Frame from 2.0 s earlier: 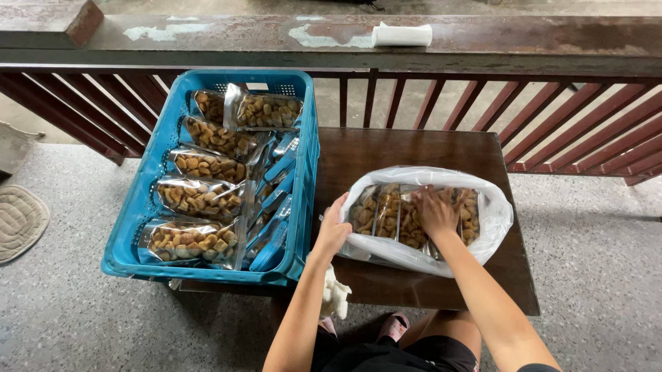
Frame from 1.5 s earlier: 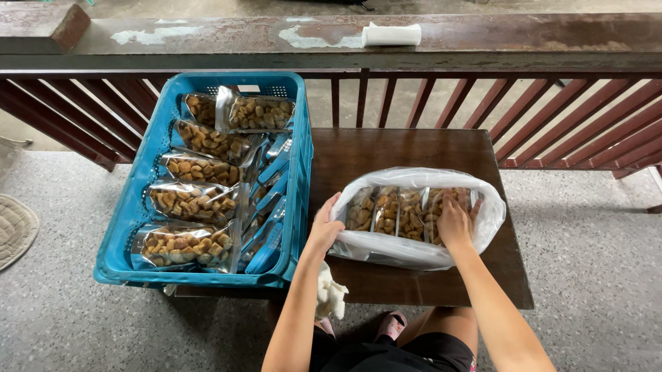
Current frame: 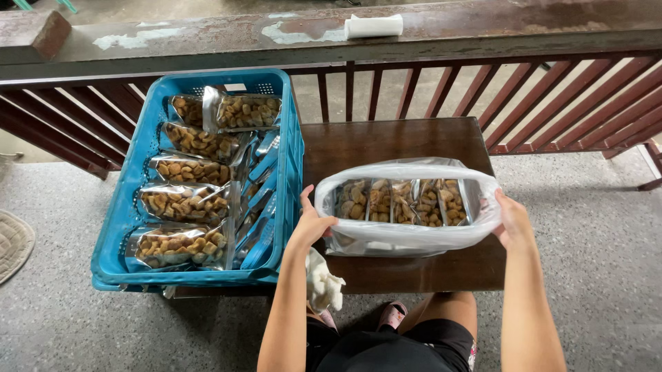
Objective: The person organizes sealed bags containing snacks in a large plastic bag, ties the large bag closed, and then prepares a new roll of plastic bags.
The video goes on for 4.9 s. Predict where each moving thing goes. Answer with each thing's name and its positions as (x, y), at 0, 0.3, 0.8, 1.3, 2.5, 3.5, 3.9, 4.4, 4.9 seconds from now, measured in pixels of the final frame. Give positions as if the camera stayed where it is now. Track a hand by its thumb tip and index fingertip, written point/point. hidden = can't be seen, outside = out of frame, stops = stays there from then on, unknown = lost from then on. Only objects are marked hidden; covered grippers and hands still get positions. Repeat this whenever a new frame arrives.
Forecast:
clear foil snack pouch: (181, 247) (181, 247) (181, 247) (168, 240) (390, 202) (376, 203) (366, 204) stops
clear foil snack pouch: (186, 205) (186, 205) (186, 205) (186, 205) (186, 205) (186, 205) (186, 205) (188, 201) (213, 163)
left hand: (334, 221)/(309, 189) (327, 233)/(316, 199) (258, 204)/(252, 199) (205, 215)/(200, 218) (368, 174)/(362, 144) (385, 191)/(378, 176) (295, 176)/(295, 169) (184, 195)/(152, 216) (206, 176)/(183, 169)
right hand: (499, 187)/(484, 190) (503, 185)/(482, 188) (484, 195)/(489, 190) (315, 268)/(311, 260) (381, 213)/(417, 180) (366, 210)/(386, 179) (366, 178)/(367, 165) (215, 195)/(237, 173) (255, 203)/(256, 162)

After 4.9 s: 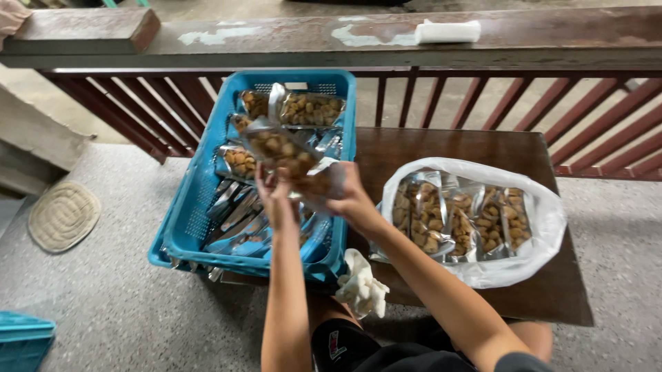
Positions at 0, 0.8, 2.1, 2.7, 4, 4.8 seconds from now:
clear foil snack pouch: (290, 160) (471, 218) (465, 213) stops
clear foil snack pouch: (248, 163) (248, 163) (259, 165) (478, 202) (508, 223) (508, 223)
clear foil snack pouch: (243, 125) (243, 125) (243, 125) (243, 125) (243, 125) (267, 137)
left hand: (283, 172)/(259, 163) (451, 228)/(446, 204) (259, 175)/(258, 179) (445, 214)/(445, 214) (284, 157)/(274, 148) (294, 155)/(284, 164)
right hand: (325, 202)/(330, 163) (458, 251)/(485, 230) (485, 235)/(484, 226) (509, 249)/(528, 205) (517, 229)/(522, 218) (382, 245)/(375, 241)

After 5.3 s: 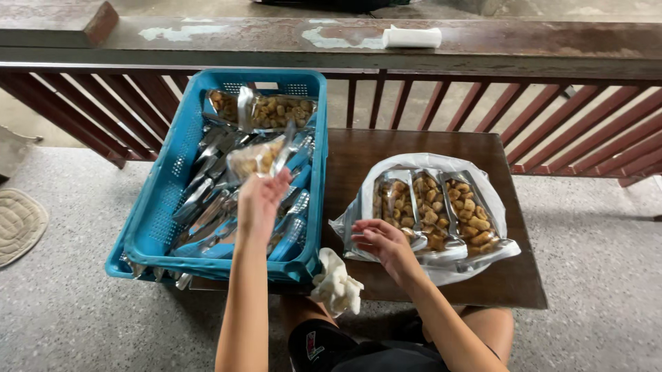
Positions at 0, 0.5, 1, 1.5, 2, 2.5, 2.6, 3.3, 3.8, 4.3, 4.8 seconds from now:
large white plastic bag: (429, 219) (429, 219) (424, 217) (424, 221) (423, 216) (423, 216) (423, 216) (423, 216) (418, 221) (398, 220) (400, 217)
clear foil snack pouch: (259, 158) (424, 205) (382, 206) (368, 216) (377, 204) stops
clear foil snack pouch: (278, 112) (278, 112) (278, 112) (278, 112) (278, 112) (271, 117) (269, 119) (496, 198) (570, 209) (530, 215) (521, 204)
left hand: (265, 177)/(272, 181) (386, 242)/(386, 236) (360, 182)/(362, 193) (354, 182)/(353, 181) (256, 131)/(254, 126) (238, 128)/(236, 134) (241, 131)/(239, 136) (449, 253)/(446, 234) (496, 204)/(488, 198) (463, 195)/(464, 185) (456, 192)/(467, 173)
right hand: (368, 231)/(358, 222) (421, 216)/(455, 174) (377, 222)/(409, 183) (366, 211)/(381, 190) (419, 205)/(428, 195) (431, 234)/(427, 227) (417, 235)/(412, 228) (488, 230)/(523, 206) (553, 234)/(590, 216) (519, 234)/(538, 213) (513, 224)/(536, 203)

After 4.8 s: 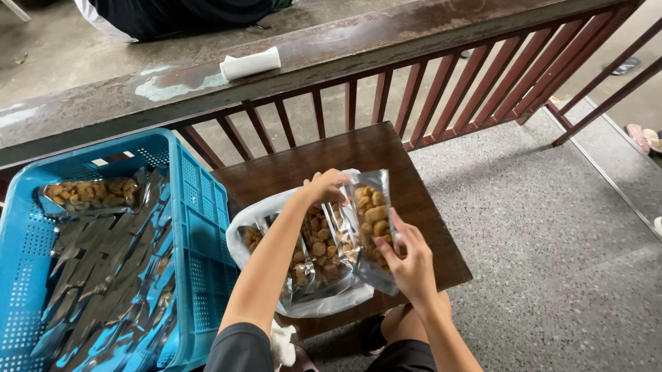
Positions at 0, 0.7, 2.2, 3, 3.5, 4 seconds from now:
large white plastic bag: (305, 246) (313, 250) (324, 243) (333, 238) stops
left hand: (343, 206)/(350, 181) (353, 195)/(367, 188) (361, 223)/(357, 204) (268, 247)/(245, 234) (251, 260)/(262, 257) (247, 265)/(258, 261)
right hand: (380, 240)/(397, 210) (371, 217)/(371, 203) (395, 219)/(412, 199) (311, 240)/(310, 226) (350, 222)/(348, 199) (363, 215)/(359, 197)

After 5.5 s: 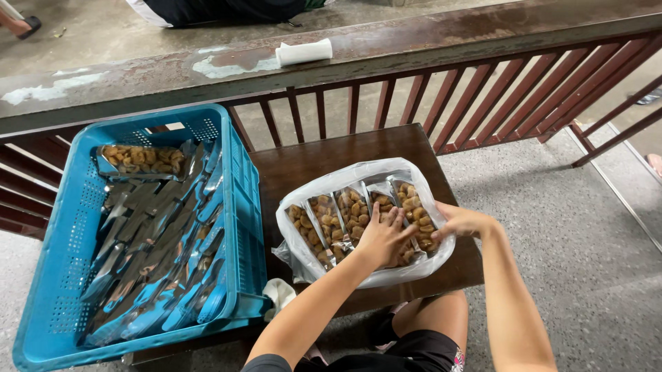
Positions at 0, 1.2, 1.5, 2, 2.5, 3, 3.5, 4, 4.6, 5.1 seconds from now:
clear foil snack pouch: (143, 160) (143, 160) (143, 160) (143, 160) (143, 160) (143, 160) (143, 160) (151, 166) (148, 174) (279, 210)
left hand: (402, 254)/(415, 225) (291, 219)/(284, 208) (276, 220)/(277, 204) (283, 233)/(282, 200) (289, 222)/(287, 205) (245, 208)/(237, 197) (173, 195)/(169, 189) (167, 181)/(169, 181) (175, 190)/(174, 189) (312, 253)/(310, 239)
right hand: (433, 238)/(422, 204) (321, 231)/(326, 207) (295, 224)/(305, 193) (298, 222)/(310, 196) (309, 229)/(312, 198) (316, 207)/(312, 195) (191, 172)/(183, 167) (196, 166)/(197, 162) (178, 183)/(182, 183) (295, 250)/(309, 223)

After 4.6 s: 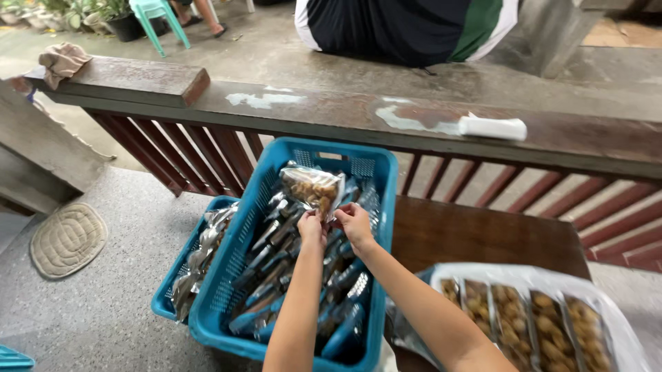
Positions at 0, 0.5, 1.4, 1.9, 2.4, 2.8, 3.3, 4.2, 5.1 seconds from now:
clear foil snack pouch: (312, 190) (487, 299) (513, 292) (531, 345) (501, 323) stops
clear foil snack pouch: hidden hidden hidden hidden hidden hidden (337, 316) outside (555, 341)
left hand: (321, 208)/(320, 206) (486, 349)/(492, 334) (504, 320)/(512, 309) (471, 280)/(460, 253) (474, 295)/(458, 259) (427, 295)/(427, 280) (342, 311)/(337, 306) (649, 350)/(659, 347) (522, 334)/(519, 310)
right hand: (337, 208)/(338, 209) (492, 350)/(509, 323) (506, 341)/(521, 297) outside/(554, 358) outside/(519, 327) (525, 338)/(558, 309) (429, 347)/(427, 333) outside (556, 326)/(565, 308)

